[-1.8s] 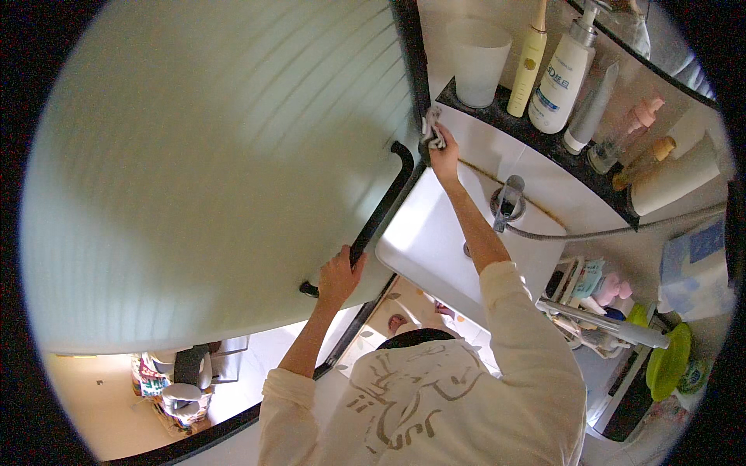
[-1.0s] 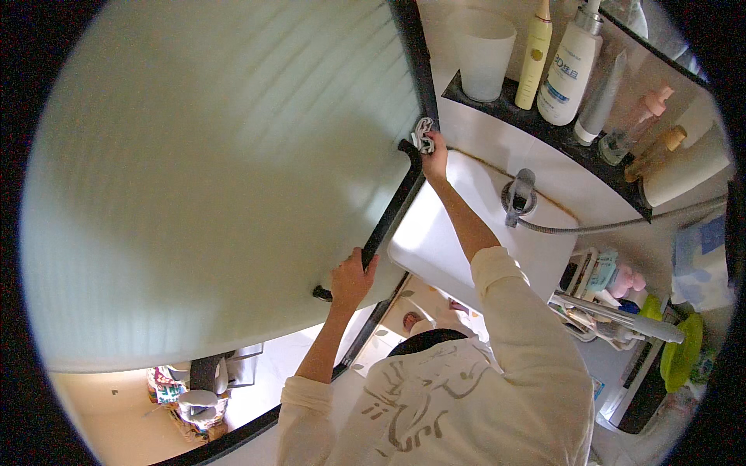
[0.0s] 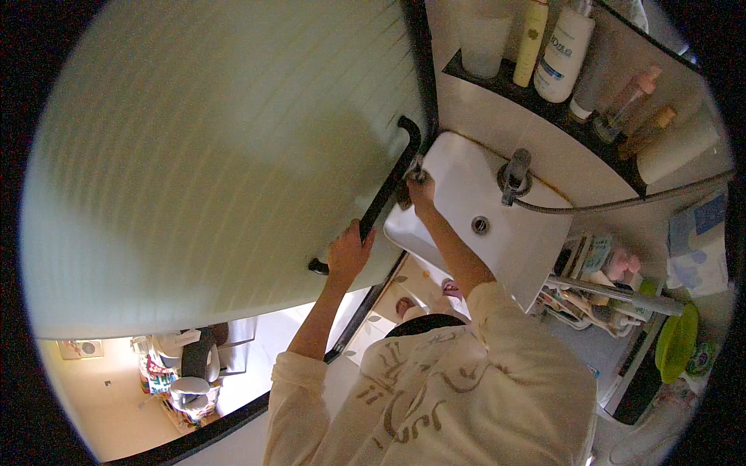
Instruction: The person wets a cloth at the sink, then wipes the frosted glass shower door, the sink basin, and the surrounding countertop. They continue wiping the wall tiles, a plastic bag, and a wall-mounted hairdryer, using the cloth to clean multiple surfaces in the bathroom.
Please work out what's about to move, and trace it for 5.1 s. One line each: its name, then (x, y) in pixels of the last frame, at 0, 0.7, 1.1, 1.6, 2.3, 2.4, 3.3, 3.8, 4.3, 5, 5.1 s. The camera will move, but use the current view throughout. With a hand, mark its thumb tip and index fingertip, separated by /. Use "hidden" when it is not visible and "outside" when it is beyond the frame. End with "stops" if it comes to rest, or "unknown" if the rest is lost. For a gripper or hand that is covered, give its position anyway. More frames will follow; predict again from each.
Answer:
gray cleaning cloth: (408, 186) (411, 197) (428, 138) (426, 131) (406, 94) (407, 97) (332, 80) (164, 166) hidden hidden hidden
left hand: (373, 232)/(358, 231) (374, 231)/(357, 234) (372, 234)/(356, 237) (370, 234)/(355, 236) (372, 231)/(354, 232) (372, 231)/(355, 231) (381, 226)/(366, 226) (383, 219)/(370, 218) (303, 244)/(293, 232) (106, 277)/(81, 288) (105, 293)/(78, 310)
right hand: (402, 179)/(404, 177) (414, 188)/(413, 184) (416, 138)/(422, 135) (421, 143)/(420, 134) (413, 109)/(411, 93) (413, 110)/(410, 94) (341, 97)/(326, 65) (197, 175)/(153, 178) (54, 230)/(34, 241) unknown

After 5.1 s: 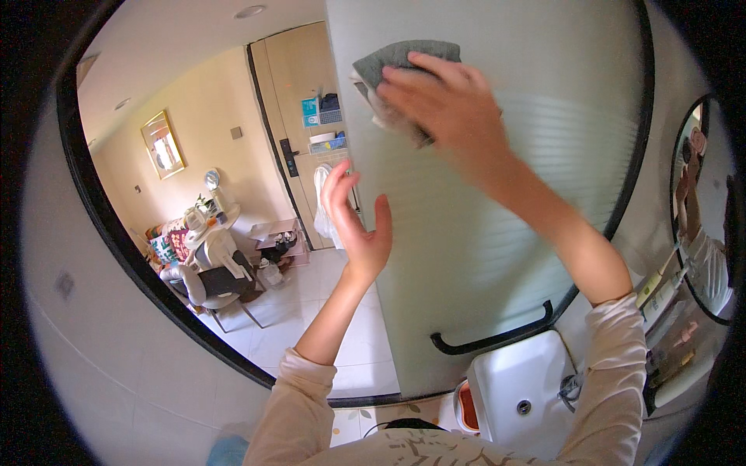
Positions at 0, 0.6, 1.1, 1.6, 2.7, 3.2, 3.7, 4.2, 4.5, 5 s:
gray cleaning cloth: (399, 82) (366, 61) (421, 114) (453, 106) (447, 50) (560, 65) (515, 160) (515, 182) (563, 146) (539, 192)
left hand: (377, 199)/(359, 174) (373, 201)/(348, 167) (376, 202)/(344, 168) (384, 202)/(343, 172) (380, 201)/(336, 172) (379, 200)/(337, 172) (377, 201)/(338, 171) (377, 199)/(338, 170) (424, 217)/(434, 189) (463, 230)/(475, 228)
right hand: (414, 117)/(397, 90) (383, 109)/(372, 90) (434, 163)/(419, 148) (463, 136)/(451, 121) (441, 83)/(436, 66) (566, 92)/(563, 61) (525, 188)/(514, 166) (524, 207)/(516, 194) (569, 166)/(565, 149) (544, 214)/(539, 200)

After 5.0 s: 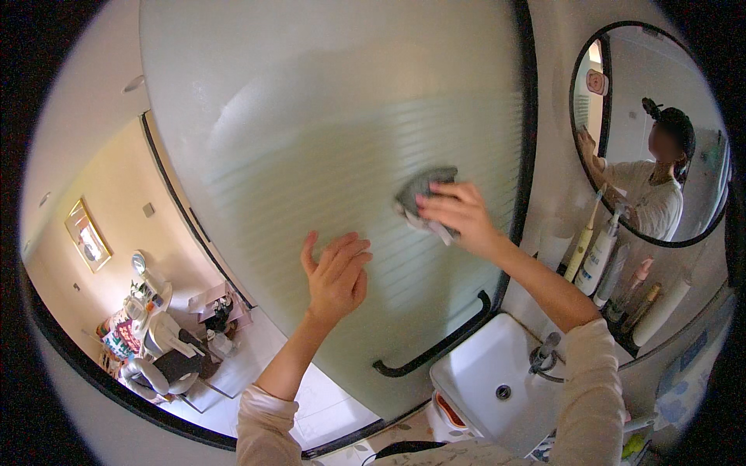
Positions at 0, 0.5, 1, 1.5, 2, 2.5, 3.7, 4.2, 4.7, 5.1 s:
gray cleaning cloth: (424, 200) (392, 110) (471, 118) (461, 199) (470, 75) (516, 114) (508, 148) (520, 64) (518, 184) (516, 178)
right hand: (436, 220)/(425, 208) (411, 135)/(401, 118) (487, 140)/(473, 126) (474, 207)/(463, 195) (486, 98)/(474, 76) (524, 137)/(521, 113) (510, 161)/(512, 144) (525, 85)/(525, 64) (517, 197)/(523, 181) (512, 193)/(517, 172)

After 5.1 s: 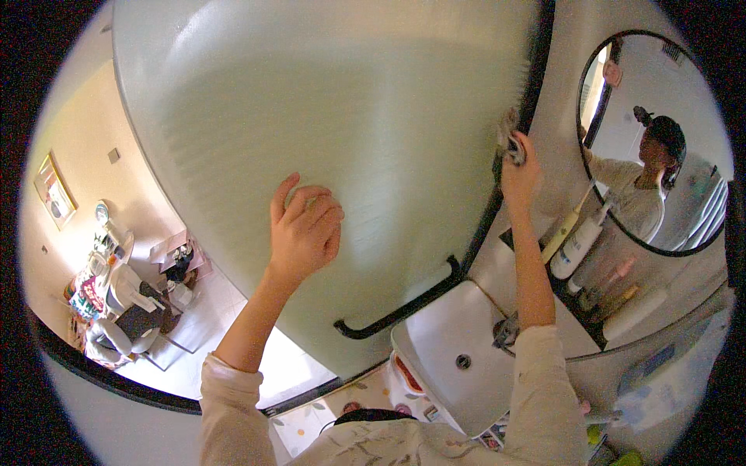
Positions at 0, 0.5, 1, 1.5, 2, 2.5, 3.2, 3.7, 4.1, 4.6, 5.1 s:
gray cleaning cloth: (508, 143) (447, 253) (354, 225) (377, 315) (299, 274) (346, 353) (326, 348) (379, 357) (363, 361) (436, 380) (448, 367)
left hand: (331, 217)/(336, 216) (380, 326)/(391, 310) (383, 350)/(388, 326) (337, 391)/(342, 387) (324, 388)/(332, 383) (312, 400)/(318, 395) (324, 384)/(329, 382) (315, 383)/(322, 383) (328, 381)/(335, 381) (409, 402)/(423, 398) (449, 373)/(453, 364)
right hand: (502, 159)/(510, 138) (446, 248)/(446, 235) (360, 252)/(350, 235) (387, 315)/(383, 301) (314, 305)/(301, 284) (349, 363)/(345, 357) (332, 364)/(324, 353) (377, 352)/(384, 343) (362, 352)/(368, 351) (447, 392)/(446, 379) (469, 406)/(471, 396)

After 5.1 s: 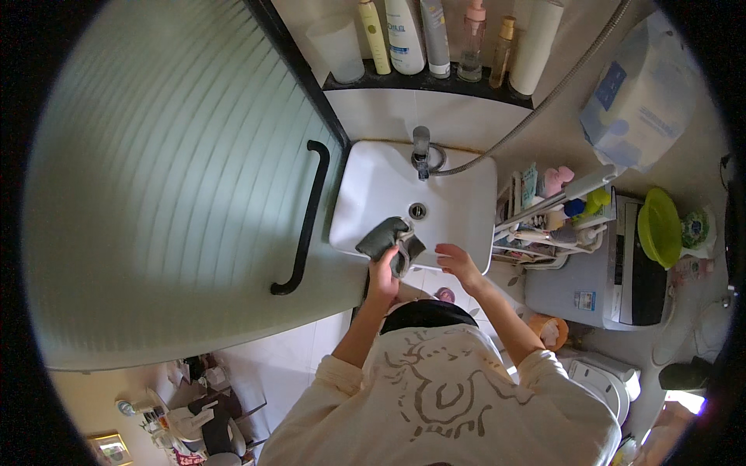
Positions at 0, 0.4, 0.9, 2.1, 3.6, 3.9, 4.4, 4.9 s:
gray cleaning cloth: (390, 243) (338, 110) (364, 146) (400, 118) (450, 119) (474, 123) (459, 138) (503, 124)
left hand: (395, 248)/(393, 237) (355, 125)/(335, 111) (368, 143)/(359, 140) (403, 136)/(404, 110) (444, 117)/(451, 106) (467, 128)/(476, 122) (455, 128)/(458, 120) (494, 134)/(504, 133)
right hand: (439, 261)/(435, 250) (467, 263)/(462, 256) (470, 260)/(465, 254) (486, 265)/(481, 259) (494, 271)/(488, 264) (499, 289)/(494, 280) (508, 304)/(503, 295) (512, 303)/(509, 293)

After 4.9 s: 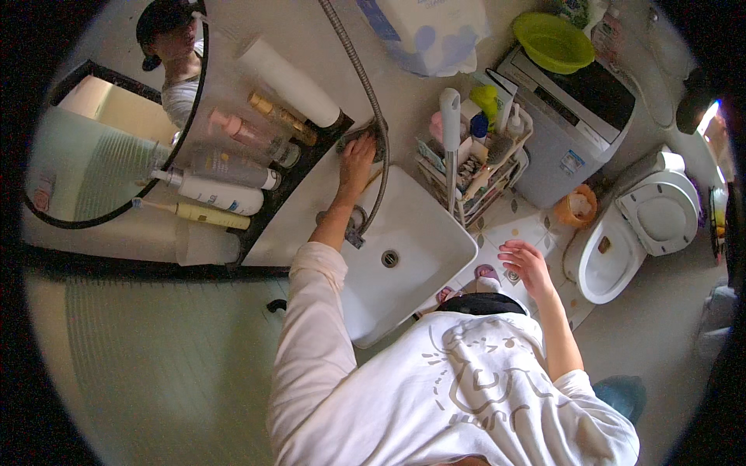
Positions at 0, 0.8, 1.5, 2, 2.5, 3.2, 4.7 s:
gray cleaning cloth: (364, 139) (346, 198) (414, 203) (380, 133) (388, 100) (375, 174) (381, 189)
metal shower hose: (378, 116) (378, 116) (368, 135) (356, 111) (357, 109) (358, 116) (342, 106)
left hand: (368, 153)/(373, 143) (342, 198)/(338, 192) (385, 185)/(365, 174) (368, 198)/(364, 196) (373, 197)/(368, 196) (373, 196)/(368, 194) (372, 209)/(368, 205)
right hand: (516, 250)/(507, 245) (477, 246)/(466, 242) (417, 198)/(419, 192) (372, 155)/(377, 133) (381, 131)/(384, 106) (373, 181)/(375, 172) (379, 201)/(377, 192)

